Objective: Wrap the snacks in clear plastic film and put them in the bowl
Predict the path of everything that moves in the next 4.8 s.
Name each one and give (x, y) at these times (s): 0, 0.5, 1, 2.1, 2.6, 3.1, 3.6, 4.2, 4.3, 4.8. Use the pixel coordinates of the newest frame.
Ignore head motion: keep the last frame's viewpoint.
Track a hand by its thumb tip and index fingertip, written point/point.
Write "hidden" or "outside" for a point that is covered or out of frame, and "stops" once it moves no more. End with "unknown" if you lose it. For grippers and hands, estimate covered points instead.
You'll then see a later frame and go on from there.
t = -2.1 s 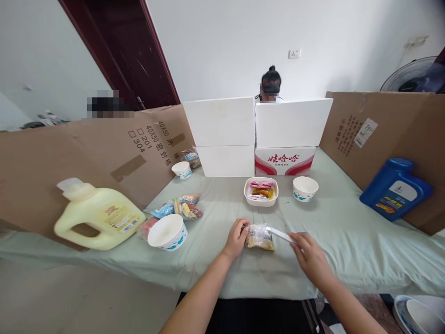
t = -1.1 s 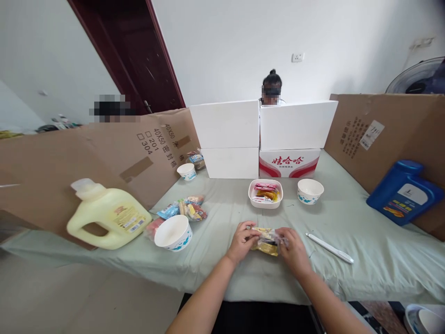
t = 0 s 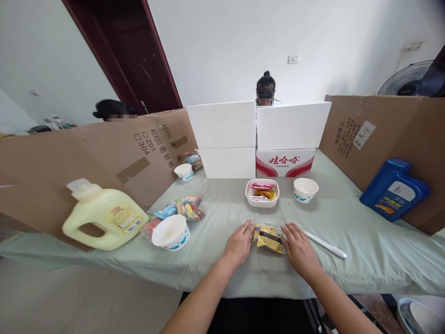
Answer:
yellow and black snack packet: (268, 238) (268, 238) (258, 240) hidden (250, 192) (248, 187) (247, 184) (254, 192) (253, 191) (258, 191)
clear plastic film: (268, 234) (264, 241) (266, 262) (267, 242) (267, 242) (267, 242) (267, 242) (267, 242) (267, 242) (269, 253)
left hand: (250, 235)/(256, 225) (240, 257)/(246, 258) (249, 241)/(255, 234) (250, 247)/(255, 239) (250, 248)/(255, 240) (250, 247)/(255, 239) (250, 247)/(255, 240) (250, 247)/(255, 240) (250, 247)/(255, 240) (250, 245)/(252, 230)
right hand: (284, 238)/(280, 229) (288, 261)/(283, 264) (259, 247)/(254, 228) (244, 187)/(247, 183) (248, 189)/(251, 187) (245, 186)/(250, 183) (247, 185)/(250, 181) (257, 195)/(251, 194) (257, 197)/(249, 193) (291, 270)/(286, 243)

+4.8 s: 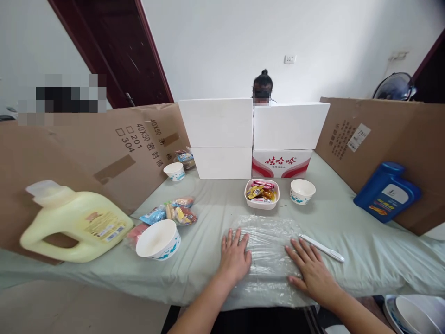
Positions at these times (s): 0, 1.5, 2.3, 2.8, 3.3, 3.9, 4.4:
clear plastic film: (268, 260) (261, 255) (255, 253) (256, 249) (263, 250) (249, 250) (255, 252)
left hand: (247, 252)/(248, 235) (226, 256)/(229, 257) (222, 236)/(224, 238) (227, 235)/(230, 233) (253, 258)/(254, 237) (214, 256)/(217, 241) (216, 267)/(214, 260)
right hand: (289, 277)/(285, 249) (296, 256)/(291, 254) (286, 238)/(285, 232) (286, 236)/(285, 232) (290, 232)/(290, 228) (271, 268)/(270, 239) (284, 281)/(277, 256)

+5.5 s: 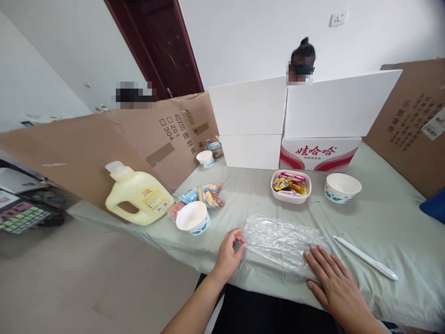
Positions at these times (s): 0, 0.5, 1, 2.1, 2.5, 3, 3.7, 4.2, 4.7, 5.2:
clear plastic film: (281, 246) (283, 243) (289, 248) (289, 245) (282, 245) (308, 272) (296, 246) (295, 248) (296, 248) (298, 252)
left hand: (243, 244)/(242, 232) (254, 259)/(260, 249) (248, 247)/(252, 250) (268, 237)/(274, 231) (257, 249)/(257, 229) (308, 304)/(313, 280) (296, 295)/(307, 274) (286, 273)/(293, 264) (293, 239)/(297, 239) (293, 240)/(302, 239)
right hand: (309, 279)/(304, 253) (311, 278)/(305, 255) (341, 280)/(331, 274) (308, 248)/(307, 237) (306, 276)/(311, 247) (353, 320)/(342, 320) (297, 226)/(296, 228) (298, 226)/(297, 227) (304, 235)/(303, 229) (310, 251)/(303, 240)

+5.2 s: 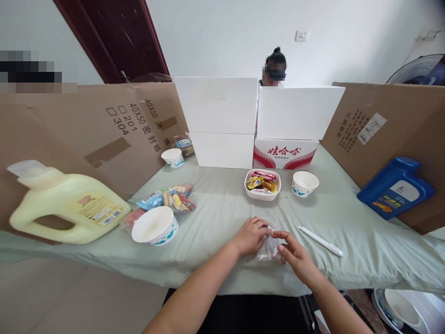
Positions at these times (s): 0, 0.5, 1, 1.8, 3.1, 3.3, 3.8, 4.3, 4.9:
clear plastic film: (268, 247) (270, 248) (269, 248) (264, 232) (265, 231) (263, 232) (270, 231) (264, 235) hidden
left hand: (265, 236)/(272, 234) (265, 236)/(274, 233) (269, 244)/(275, 233) (256, 229)/(265, 213) (258, 231)/(266, 211) (258, 228)/(264, 211) (262, 235)/(266, 227) (252, 227)/(260, 223) (252, 228)/(259, 223)
right hand: (278, 244)/(272, 235) (279, 270)/(274, 257) (275, 266)/(268, 266) (269, 222)/(267, 225) (270, 222)/(267, 224) (268, 221)/(268, 224) (279, 219)/(277, 220) (269, 241)/(264, 241) (294, 182)/(297, 179)

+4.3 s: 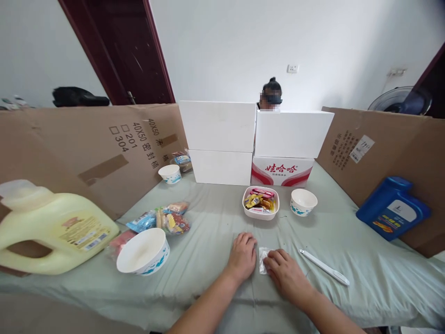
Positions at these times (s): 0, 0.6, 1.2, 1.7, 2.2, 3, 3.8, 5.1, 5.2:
white pen-shaped cutter: (325, 267) (325, 267) (325, 267) (325, 267) (325, 267) (325, 267) (274, 261) (335, 286) (335, 286)
blue cracker packet: (177, 208) (177, 208) (177, 208) (191, 202) (206, 197) (261, 267) (258, 270) stops
clear plastic film: hidden hidden hidden hidden (208, 204) (262, 263) (259, 265) (261, 260) (262, 264)
left hand: (251, 251)/(259, 246) (251, 252)/(258, 246) (255, 253)/(259, 247) (204, 202)/(201, 198) (210, 202)/(206, 196) (256, 257)/(252, 255) (248, 278)/(254, 267) (245, 280)/(252, 276) (246, 269)/(250, 259)
right hand: (270, 268)/(265, 268) (293, 200)/(295, 197) (297, 237)/(297, 236) (301, 262)/(299, 250) (301, 258)/(299, 249) (278, 282)/(269, 275) (287, 272)/(279, 261) (275, 266)/(267, 259) (274, 258)/(268, 250)

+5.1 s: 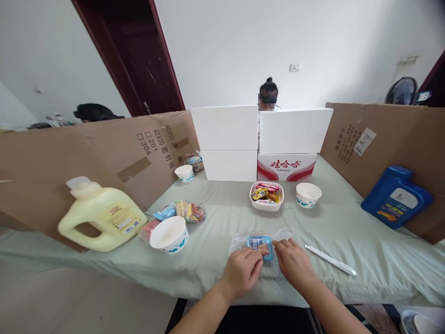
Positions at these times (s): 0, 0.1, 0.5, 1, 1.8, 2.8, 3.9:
blue cracker packet: (261, 247) (264, 248) (260, 245) (260, 245) (272, 235) (273, 197) (273, 197)
clear plastic film: (266, 241) (268, 245) (258, 250) (265, 259) (272, 259) (263, 251) (270, 256)
left hand: (253, 255)/(258, 253) (254, 248)/(257, 241) (242, 252)/(248, 251) (250, 268)/(251, 271) (257, 267)/(256, 249) (254, 262)/(252, 247) (242, 250)/(238, 231)
right hand: (280, 247)/(273, 241) (279, 241)/(273, 235) (287, 257)/(283, 262) (267, 240)/(264, 243) (277, 239)/(272, 224) (279, 283)/(273, 259) (305, 252)/(303, 251)

